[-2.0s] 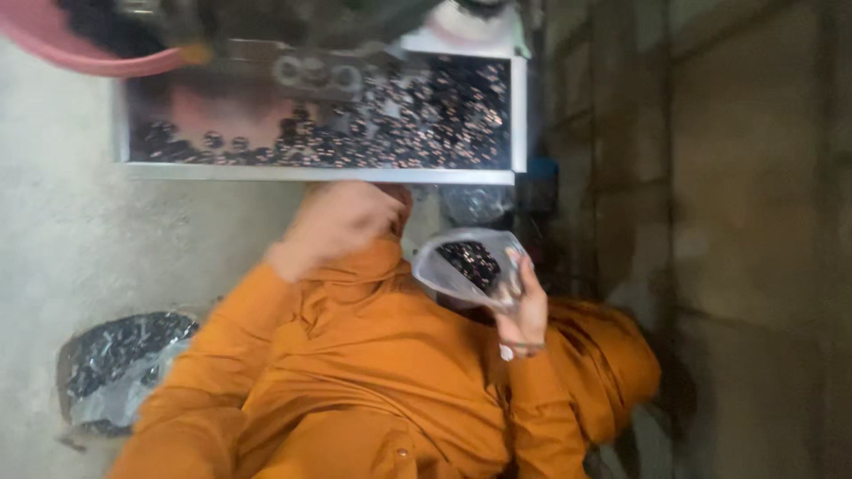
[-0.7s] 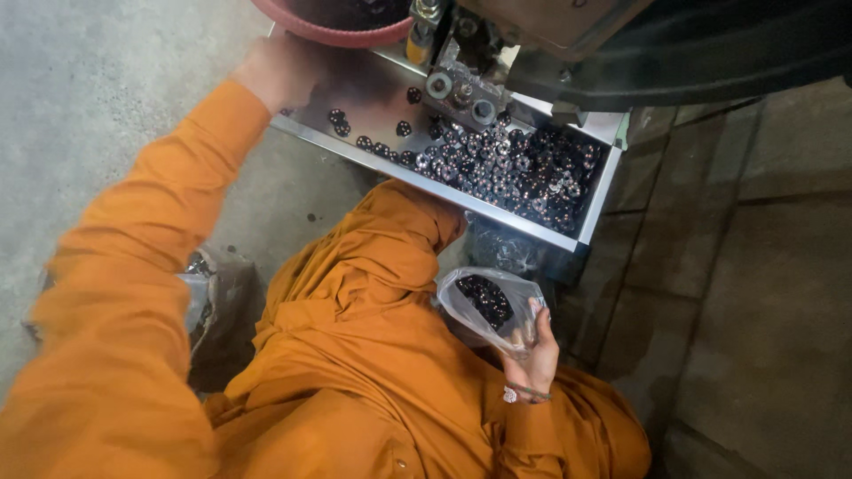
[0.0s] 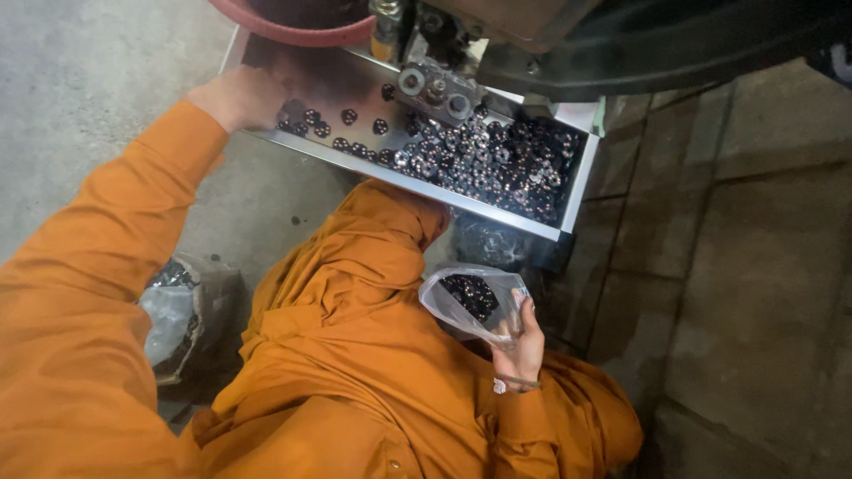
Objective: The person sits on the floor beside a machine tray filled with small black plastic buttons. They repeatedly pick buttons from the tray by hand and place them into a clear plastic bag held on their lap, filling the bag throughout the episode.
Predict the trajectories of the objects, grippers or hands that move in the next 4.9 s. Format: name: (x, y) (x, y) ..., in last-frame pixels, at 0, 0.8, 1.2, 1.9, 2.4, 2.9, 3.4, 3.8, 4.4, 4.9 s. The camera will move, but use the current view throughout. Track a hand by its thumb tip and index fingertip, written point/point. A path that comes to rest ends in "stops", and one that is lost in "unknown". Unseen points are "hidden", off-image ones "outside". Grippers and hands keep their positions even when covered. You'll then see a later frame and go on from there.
clear plastic bag: (474, 302) (464, 305) (477, 299) (508, 305) (485, 313) stops
handful of black buttons: hidden hidden hidden hidden hidden hidden hidden hidden (499, 170) (489, 239)
left hand: (286, 112)/(290, 98) (414, 181)/(466, 138) (466, 209)/(519, 182) (498, 154)/(502, 151) (483, 319)/(488, 304) (512, 309)/(511, 309) (521, 227)/(553, 186) (508, 217)/(540, 183) (516, 183)/(512, 169) (508, 257)/(505, 257)
right hand: (532, 300)/(512, 288) (522, 306)/(503, 294) (534, 311)/(519, 298) (564, 325)/(548, 309) (527, 307)/(514, 299) (531, 315)/(516, 303) (531, 312)/(512, 297) (537, 314)/(521, 300) stops

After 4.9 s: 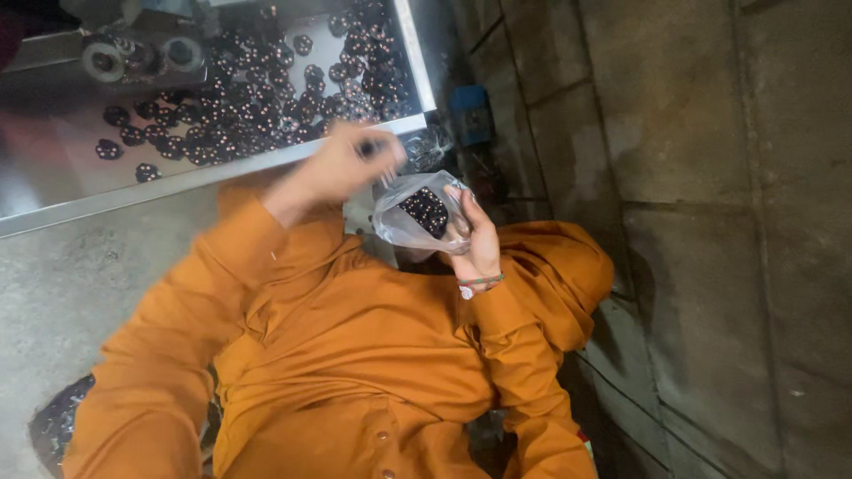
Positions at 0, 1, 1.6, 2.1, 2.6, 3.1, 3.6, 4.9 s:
clear plastic bag: (422, 213) (392, 213) (433, 200) (437, 206) (440, 192) (433, 202) (431, 206) (415, 220)
handful of black buttons: hidden hidden hidden hidden hidden (374, 83) (325, 30) hidden
left hand: (397, 154)/(397, 155) (421, 194)/(415, 187) (400, 223)/(408, 206) (406, 234)/(400, 227) (416, 98)/(398, 24) (390, 115)/(390, 92) (364, 32)/(356, 36) (223, 156)/(211, 82)
right hand: (468, 191)/(444, 189) (437, 194)/(417, 193) (492, 178)/(464, 169) (499, 179)/(471, 173) (502, 183)/(476, 174) (497, 184)/(469, 177) (494, 190)/(466, 183) (475, 189)/(446, 187)

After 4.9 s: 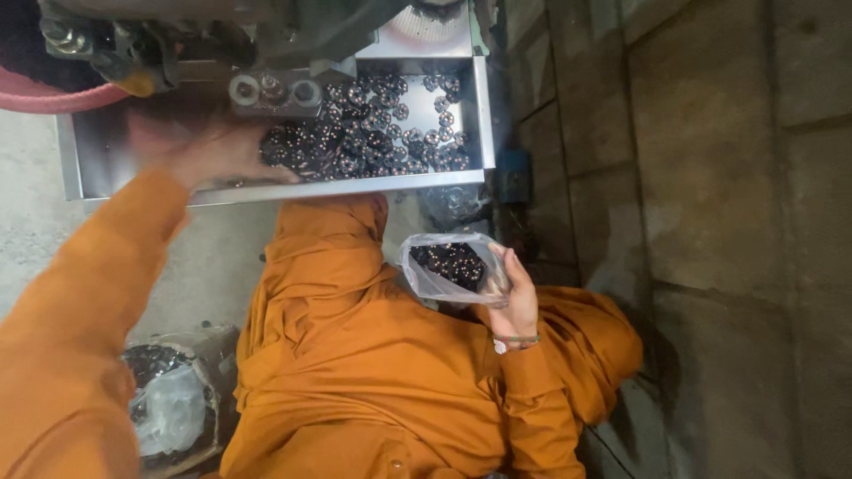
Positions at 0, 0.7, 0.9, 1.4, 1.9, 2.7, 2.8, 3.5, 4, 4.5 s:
handful of black buttons: hidden (403, 138) (396, 115) (446, 239) (468, 274) hidden hidden hidden hidden hidden
left hand: (294, 183)/(300, 120) (413, 150)/(421, 122) (413, 128)/(409, 107) (454, 251)/(459, 235) (465, 292)/(471, 277) (299, 181)/(301, 129) (290, 183)/(288, 122) (399, 181)/(450, 134) (409, 147)/(413, 124) (419, 153)/(421, 142)

